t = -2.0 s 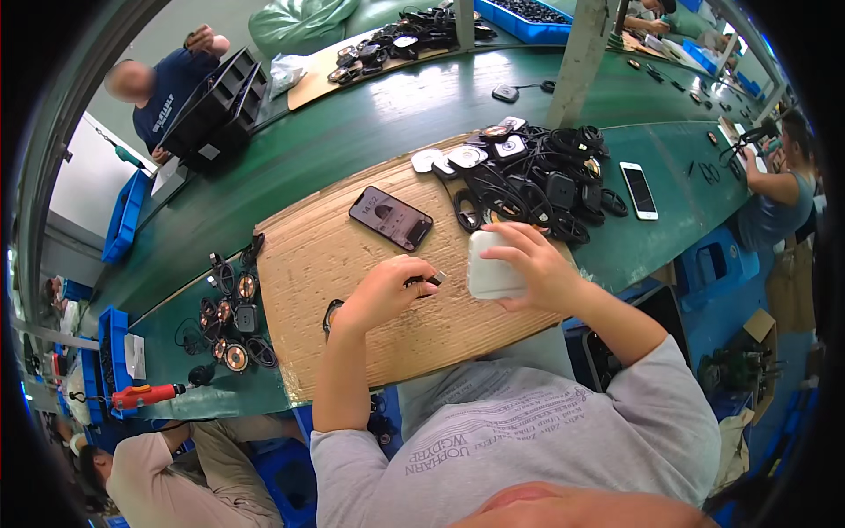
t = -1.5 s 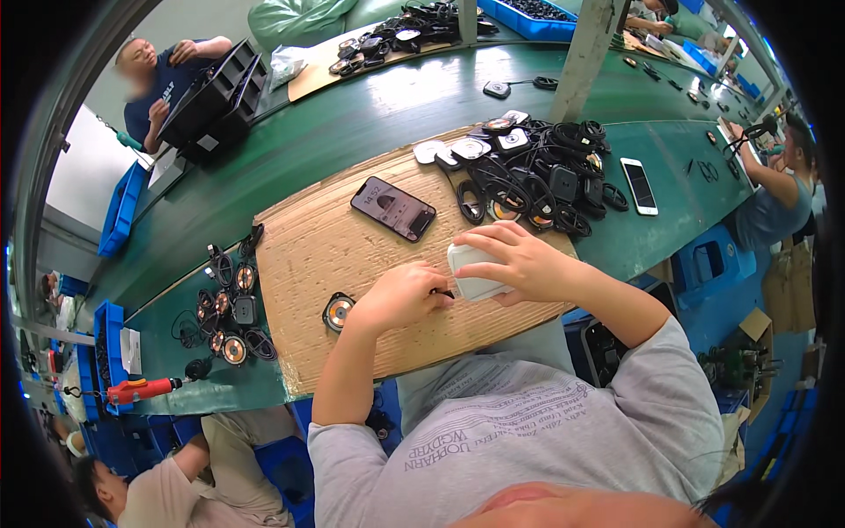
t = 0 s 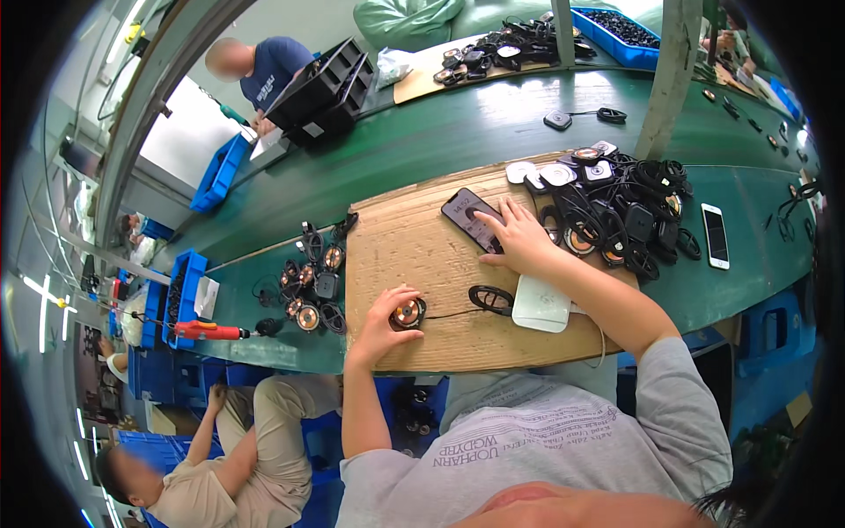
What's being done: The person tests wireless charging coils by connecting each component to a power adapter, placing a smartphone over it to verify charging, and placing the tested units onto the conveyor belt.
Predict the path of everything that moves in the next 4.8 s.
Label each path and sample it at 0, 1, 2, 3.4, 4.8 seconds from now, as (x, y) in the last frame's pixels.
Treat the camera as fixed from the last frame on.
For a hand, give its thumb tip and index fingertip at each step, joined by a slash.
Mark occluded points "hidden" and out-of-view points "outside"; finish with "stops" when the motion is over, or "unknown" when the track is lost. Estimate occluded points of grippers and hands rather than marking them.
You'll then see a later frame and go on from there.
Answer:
black charging coil with cable: (408, 313) (469, 248) (475, 251) (468, 250) (431, 247)
left hand: (417, 339)/(419, 292) (449, 217)/(477, 208) (464, 221)/(485, 215) (435, 217)/(469, 207) (460, 235)/(462, 235)

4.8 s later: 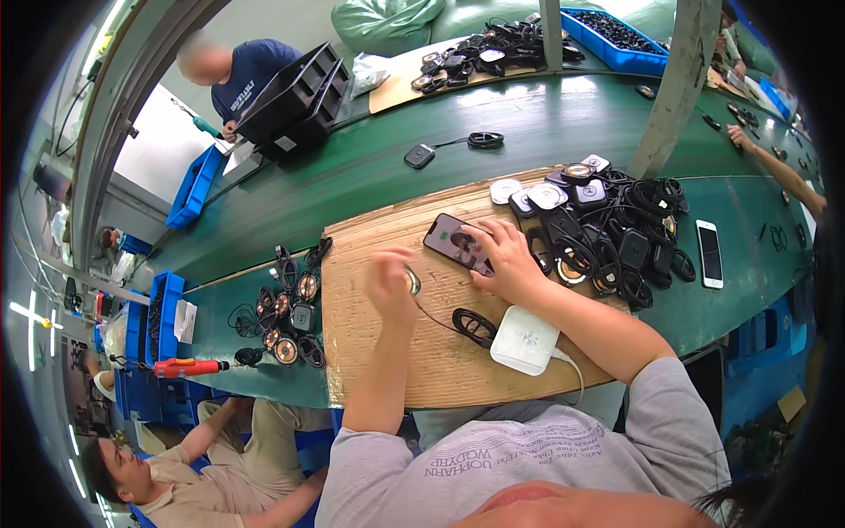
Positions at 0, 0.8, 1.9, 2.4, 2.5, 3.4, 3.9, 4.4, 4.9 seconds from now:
black charging coil with cable: (411, 281) (404, 287) (309, 319) stops
black charging coil with cable: (420, 156) (420, 156) (379, 171) (400, 256) (402, 278) (405, 301) (401, 306) (387, 309) (384, 326)
left hand: (442, 267)/(444, 266) (463, 330)/(473, 314) (431, 164)/(432, 148) (436, 242)/(436, 233) (447, 257)/(446, 245) (486, 293)/(482, 267) (480, 294)/(479, 291) (463, 315)/(456, 323) (470, 335)/(457, 344)
right hand: (481, 261)/(469, 223) (496, 361)/(472, 304) (494, 311)/(483, 279) (501, 293)/(489, 269) (495, 286)/(486, 263) (501, 283)/(500, 268) (503, 293)/(499, 266) (531, 361)/(508, 326) (532, 357)/(509, 329)

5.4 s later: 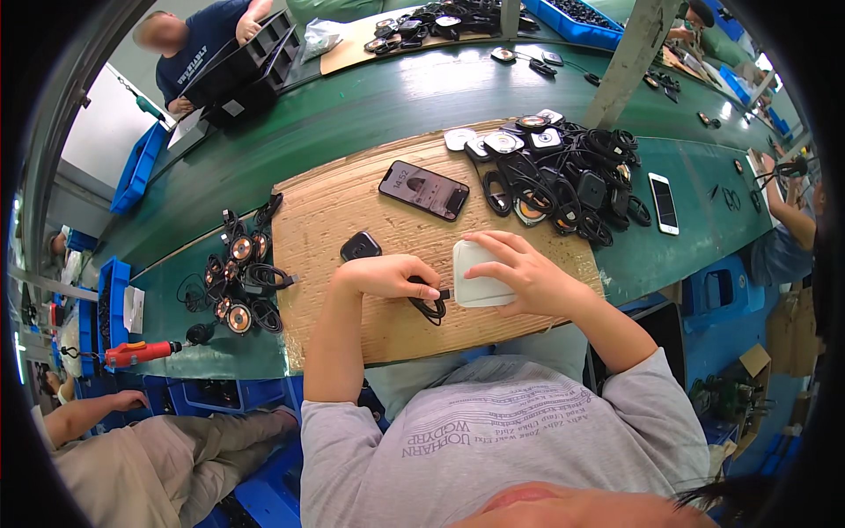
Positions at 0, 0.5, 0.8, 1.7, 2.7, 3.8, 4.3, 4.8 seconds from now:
black charging coil with cable: (360, 248) (362, 251) (360, 244) (414, 212) (415, 224) (409, 216) (418, 226) (405, 224)
left hand: (437, 293)/(427, 299) (447, 282)/(445, 278) (358, 231)/(334, 231) (395, 180)/(422, 173) (398, 181)/(424, 167) (366, 174)/(414, 163) (402, 184)/(425, 173) (383, 192)/(414, 179)
right hand: (505, 304)/(472, 273) (502, 311)/(477, 265) (464, 253)/(450, 203) (447, 211)/(448, 184) (446, 220)/(433, 169) (452, 212)/(441, 162) (452, 219)/(439, 166) (438, 232)/(433, 172)

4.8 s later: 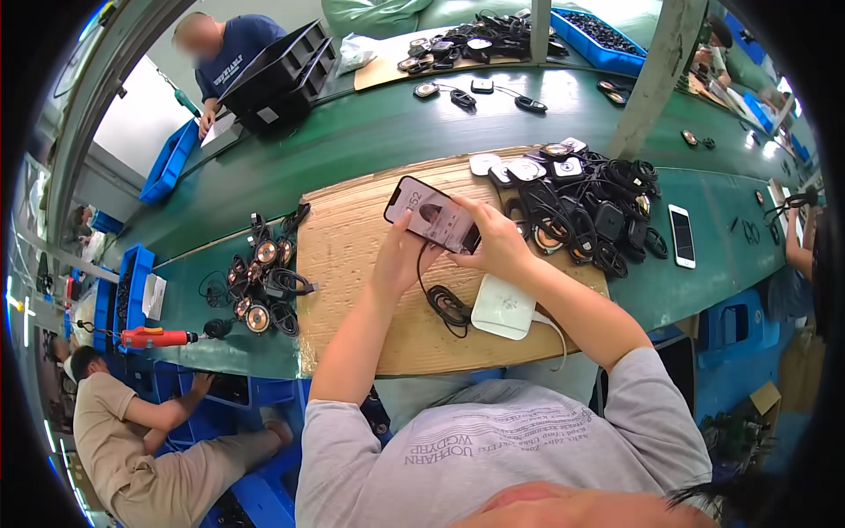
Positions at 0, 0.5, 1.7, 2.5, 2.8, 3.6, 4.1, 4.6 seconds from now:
black charging coil with cable: (425, 244) (418, 241) (388, 247) hidden hidden hidden hidden hidden
black charging coil with cable: (482, 86) (482, 86) (482, 86) (482, 86) (408, 94) (502, 127) (474, 245) (393, 285)
black charging coil with cable: (426, 91) (426, 91) (426, 91) (426, 91) (426, 91) (451, 109) hidden hidden
left hand: (406, 212)/(436, 201) (384, 203)/(424, 197) (426, 301)/(431, 295) (409, 270)/(419, 255) (418, 275)/(427, 257) (419, 273)/(430, 252) (391, 234)/(392, 218) (447, 258)/(446, 233)
right hand: (457, 254)/(454, 195) (452, 255)/(450, 196) (502, 336)/(490, 305) (476, 187)/(462, 162) (445, 111)/(448, 100) (497, 99)/(502, 102) (464, 217)/(455, 206) (465, 253)/(462, 244)

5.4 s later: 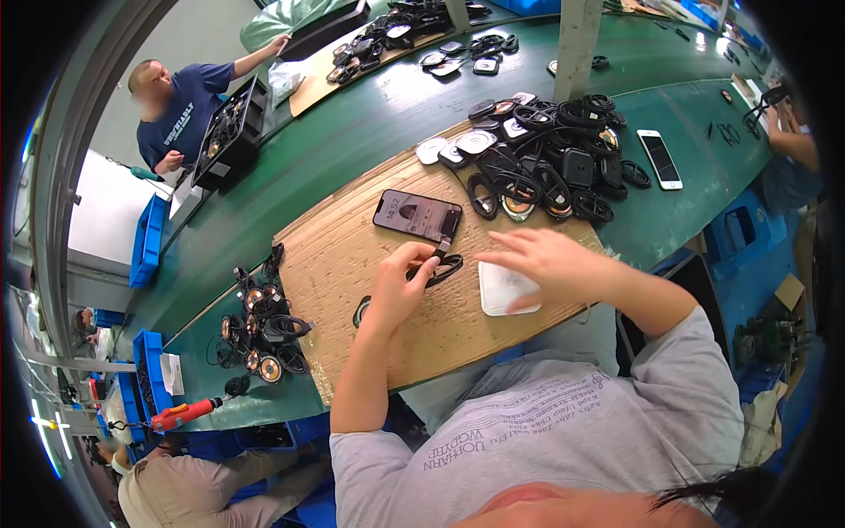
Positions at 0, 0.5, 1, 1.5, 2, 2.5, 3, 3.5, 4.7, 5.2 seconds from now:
black smartphone: (417, 215) (417, 215) (417, 215) (417, 215) (413, 213) (388, 197) (372, 232) (391, 233) (389, 230) (380, 228)
black charging coil with cable: (363, 312) (369, 311) (368, 313) (379, 307) (360, 256) (373, 236) (378, 254) (400, 257) (399, 253) (391, 250)
bunch of charging coils with cables: (469, 55) (469, 55) (469, 55) (469, 55) (469, 55) (469, 55) (469, 55) (390, 89) (461, 96) (532, 169)
left hand: (438, 263)/(438, 255) (454, 300)/(457, 296) (452, 291)/(453, 289) (385, 317)/(361, 284) (343, 264)/(339, 240) (344, 232)/(362, 215) (354, 233)/(368, 214) (369, 233)/(382, 211) (369, 231)/(385, 211) (360, 230)/(371, 213)
right hand: (516, 301)/(485, 261) (527, 298)/(503, 263) (521, 297)/(497, 270) (501, 245)/(514, 260) (425, 220)/(414, 197) (422, 231)/(404, 184) (403, 242)/(369, 207) (428, 78)/(413, 68) (499, 92)/(490, 81) (594, 180)/(582, 146)

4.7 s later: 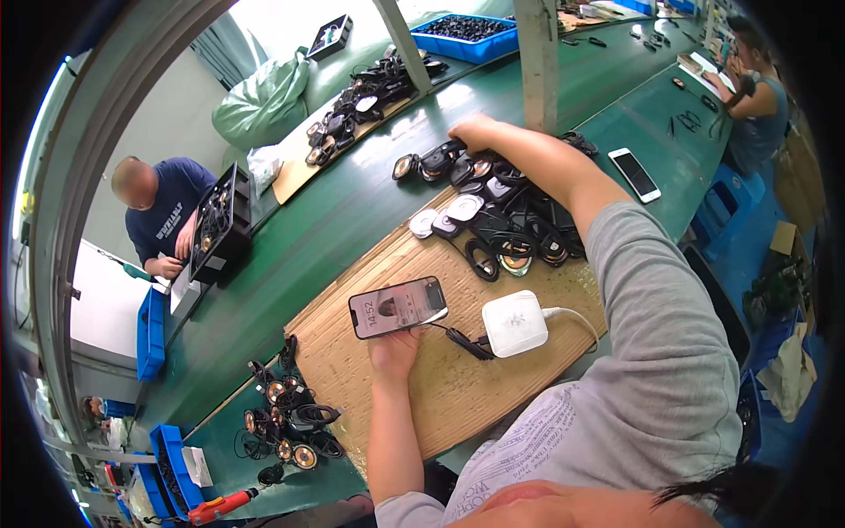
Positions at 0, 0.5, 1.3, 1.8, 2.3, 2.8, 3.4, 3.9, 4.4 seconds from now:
black smartphone: (397, 306) (390, 307) (393, 308) (406, 312) (403, 313) (404, 310) (404, 317) stops
bunch of charging coils with cables: (438, 161) (526, 228) hidden hidden hidden hidden hidden hidden hidden
left hand: (379, 311)/(390, 289) (370, 312)/(377, 293) (373, 311)/(379, 290) (373, 313)/(390, 288) (349, 325)/(384, 289) (354, 326)/(379, 296) (377, 322)/(393, 303) (389, 320)/(403, 302) (387, 320)/(400, 302)
right hand: (472, 149)/(462, 139) (582, 223)/(565, 193) (632, 323)/(618, 314) (450, 330)/(409, 283) (447, 324)/(408, 281) (448, 321)/(410, 281) (443, 325)/(409, 282) (443, 330)/(407, 288) (444, 330)/(406, 290)

